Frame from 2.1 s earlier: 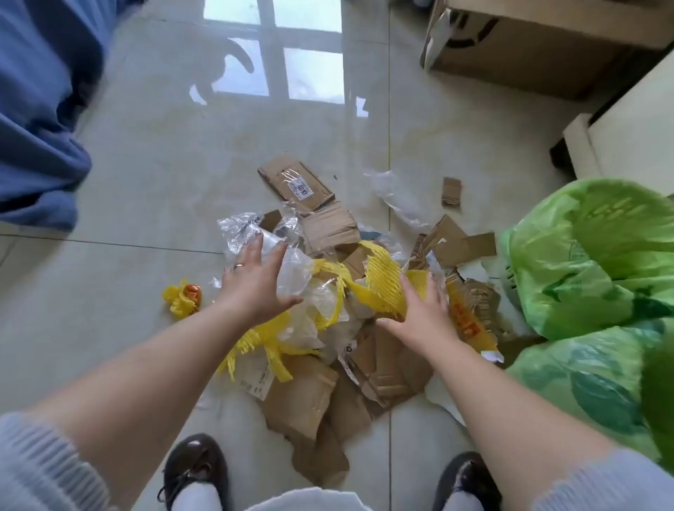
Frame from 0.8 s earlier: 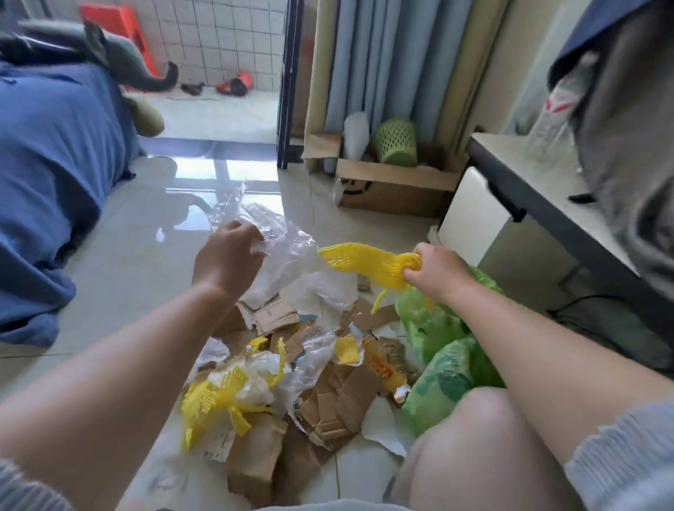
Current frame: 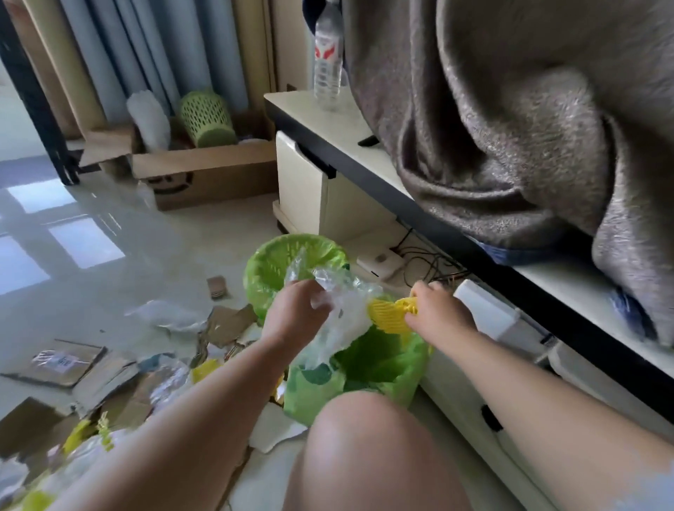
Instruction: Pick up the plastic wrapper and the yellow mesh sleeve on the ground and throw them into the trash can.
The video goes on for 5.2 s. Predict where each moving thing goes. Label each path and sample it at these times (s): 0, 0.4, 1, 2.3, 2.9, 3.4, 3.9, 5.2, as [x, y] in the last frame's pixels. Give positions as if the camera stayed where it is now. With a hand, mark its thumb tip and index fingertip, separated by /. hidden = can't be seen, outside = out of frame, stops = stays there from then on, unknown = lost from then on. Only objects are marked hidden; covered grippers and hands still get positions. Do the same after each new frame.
large clear plastic wrapper: [337, 311] [349, 303] [346, 331] [314, 324] hidden hidden hidden hidden
yellow foam mesh sleeve: [390, 314] [379, 333] hidden hidden hidden hidden hidden hidden
white plastic wrapper with yellow mesh strip: [95, 465] [95, 465] [95, 465] [95, 465] [95, 465] [112, 457] [82, 440] [328, 303]
translucent plastic wrapper: [129, 433] [129, 433] [129, 433] [129, 433] [129, 433] [142, 422] [122, 400] [366, 327]
left hand: [328, 299]/[324, 294] [375, 350]/[366, 302] [363, 368]/[354, 348] outside/[54, 452] [76, 505]/[94, 445] [72, 494]/[95, 466] [30, 461]/[58, 437] [339, 303]/[338, 286]
right hand: [407, 310]/[414, 296] [386, 342]/[371, 294] [379, 363]/[366, 332] [181, 414]/[172, 378] [199, 403]/[162, 393] [198, 401]/[187, 400] [191, 363]/[179, 364] [395, 327]/[385, 325]

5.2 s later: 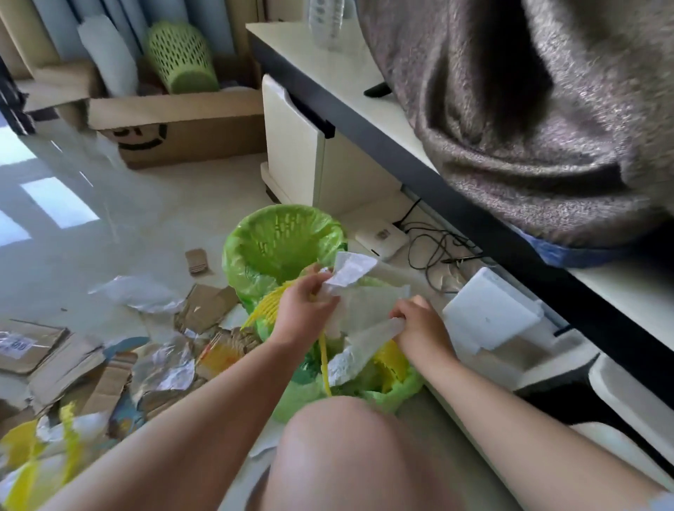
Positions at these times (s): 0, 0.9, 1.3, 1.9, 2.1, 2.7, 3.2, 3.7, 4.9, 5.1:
white plastic wrapper with yellow mesh strip: [321, 295] [329, 320] [331, 328] [324, 326] [324, 326] hidden hidden hidden hidden hidden
frayed yellow foam mesh sleeve: [23, 464] [23, 464] [23, 464] [23, 464] [23, 464] [23, 464] [53, 509] outside outside outside
curved yellow foam mesh strip: hidden hidden hidden hidden [26, 440] [26, 440] [18, 451] [56, 476] outside outside

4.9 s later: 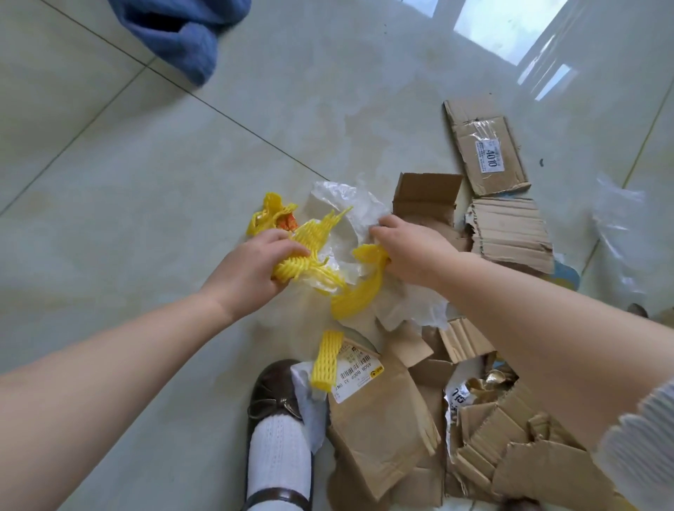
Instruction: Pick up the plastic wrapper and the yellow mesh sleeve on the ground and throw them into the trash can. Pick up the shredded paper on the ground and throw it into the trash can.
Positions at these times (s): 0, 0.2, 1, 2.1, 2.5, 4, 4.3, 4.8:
frayed yellow foam mesh sleeve: [309, 258] [316, 249] hidden outside outside hidden hidden hidden
curved yellow foam mesh strip: [363, 279] [388, 260] hidden outside outside hidden hidden hidden
crumpled clear plastic wrapper: [353, 216] [386, 214] hidden outside outside hidden hidden hidden
small white plastic scrap: hidden hidden hidden hidden hidden [421, 333] [459, 291] [513, 214]
shiny plastic film piece: [601, 363] [601, 363] [601, 363] [601, 363] [601, 363] [579, 348] [602, 328] [635, 274]
right hand: [393, 249]/[374, 234] [416, 234]/[393, 221] unknown

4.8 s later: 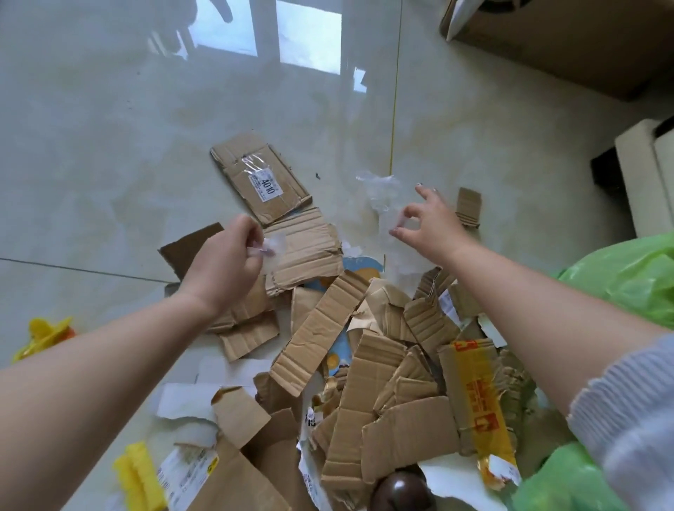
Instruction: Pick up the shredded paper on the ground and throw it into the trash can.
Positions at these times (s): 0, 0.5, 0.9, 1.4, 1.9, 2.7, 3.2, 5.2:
small white plastic scrap: [270, 247] [268, 259] [66, 383] [64, 374] [48, 417] hidden hidden hidden
shiny plastic film piece: [405, 248] [380, 235] [245, 235] [150, 303] [185, 350] [177, 396] outside hidden
long clear plastic film: [386, 197] [372, 222] [231, 220] [135, 283] [169, 310] [174, 365] [563, 426] hidden
crumpled yellow and orange wrapper: [45, 337] [45, 337] [45, 337] [66, 337] [67, 390] outside [212, 463] hidden
small yellow foam mesh piece: [140, 477] [140, 477] [140, 477] [140, 477] [140, 477] [137, 488] [210, 433] hidden
left hand: [252, 247]/[260, 242] [263, 254]/[271, 250] [51, 386]/[63, 379] [71, 379]/[59, 317] [56, 413]/[47, 388] outside [177, 483]/[211, 426] outside
right hand: [389, 228]/[395, 226] [378, 237]/[380, 218] [247, 243]/[262, 245] [141, 298]/[151, 293] [160, 332]/[196, 326] [173, 395]/[204, 382] [627, 508]/outside outside

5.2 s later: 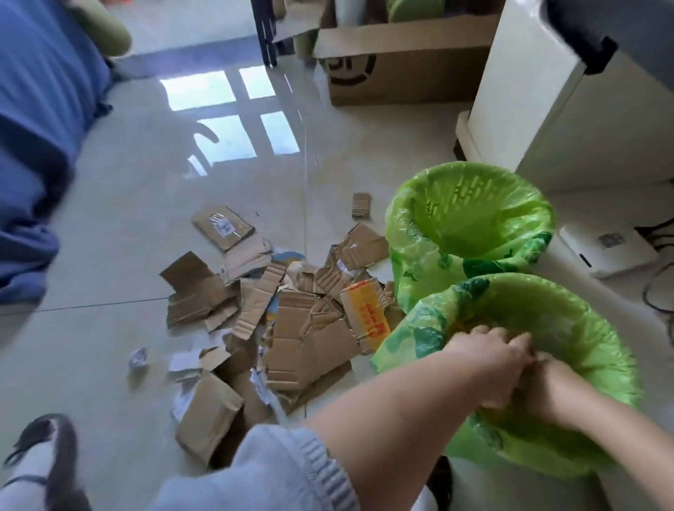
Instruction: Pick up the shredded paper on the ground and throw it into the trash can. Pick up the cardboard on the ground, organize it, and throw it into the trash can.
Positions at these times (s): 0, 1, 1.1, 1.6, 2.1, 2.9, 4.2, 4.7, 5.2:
folded cardboard piece with white label: [209, 416] [209, 416] [209, 416] [211, 430] [197, 376] [258, 297] [219, 241] [432, 136] [467, 161]
creased brown cardboard pieces: [326, 350] [326, 350] [326, 350] [318, 362] [318, 351] [294, 350] [302, 249] [468, 131] [482, 163]
left hand: [498, 398]/[519, 332] [200, 385]/[221, 359] [200, 411]/[230, 375] [212, 405]/[246, 377] [191, 379]/[195, 345] [248, 283]/[238, 291] [207, 247]/[197, 237] [449, 149]/[420, 126] [486, 158]/[475, 170]
right hand: [511, 400]/[515, 383] [299, 351]/[291, 322] [311, 351]/[297, 332] [329, 356]/[306, 329] [320, 343]/[315, 332] [291, 324]/[293, 323] [308, 250]/[299, 254] [464, 157]/[451, 150] [486, 169]/[473, 170]

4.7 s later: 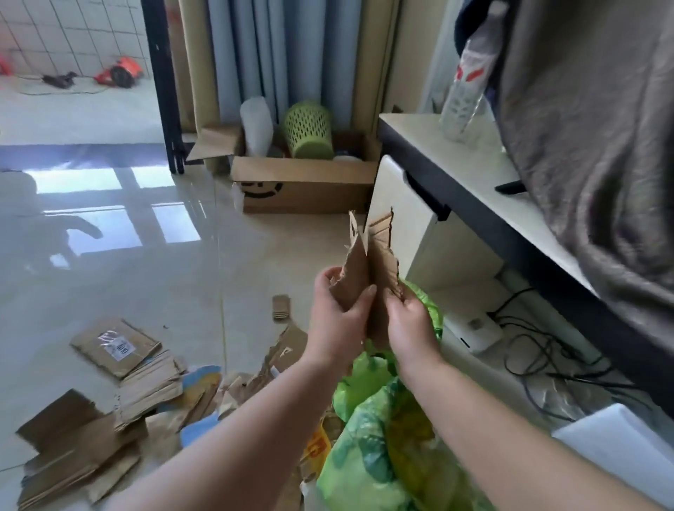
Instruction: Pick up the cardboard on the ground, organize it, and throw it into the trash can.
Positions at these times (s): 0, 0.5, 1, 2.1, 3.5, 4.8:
folded cardboard piece with white label: [354, 269] [375, 276] [375, 325] stops
creased brown cardboard pieces: [381, 269] [387, 280] [380, 310] stops
bunch of torn cardboard scraps: [282, 356] [282, 356] [282, 356] [285, 356] [220, 382] [258, 452]
cardboard piece with yellow printed tape: [315, 448] [315, 448] [315, 448] [306, 431] [328, 463] [330, 460]
left hand: [374, 287]/[349, 269] [392, 281]/[383, 285] [376, 303]/[365, 290] [270, 364]/[262, 349] [206, 395]/[208, 383] [259, 466]/[246, 461]
right hand: [383, 289]/[372, 282] [392, 287]/[382, 286] [396, 297]/[392, 289] [293, 421]/[320, 383] [336, 435]/[339, 448] [325, 429]/[344, 426]

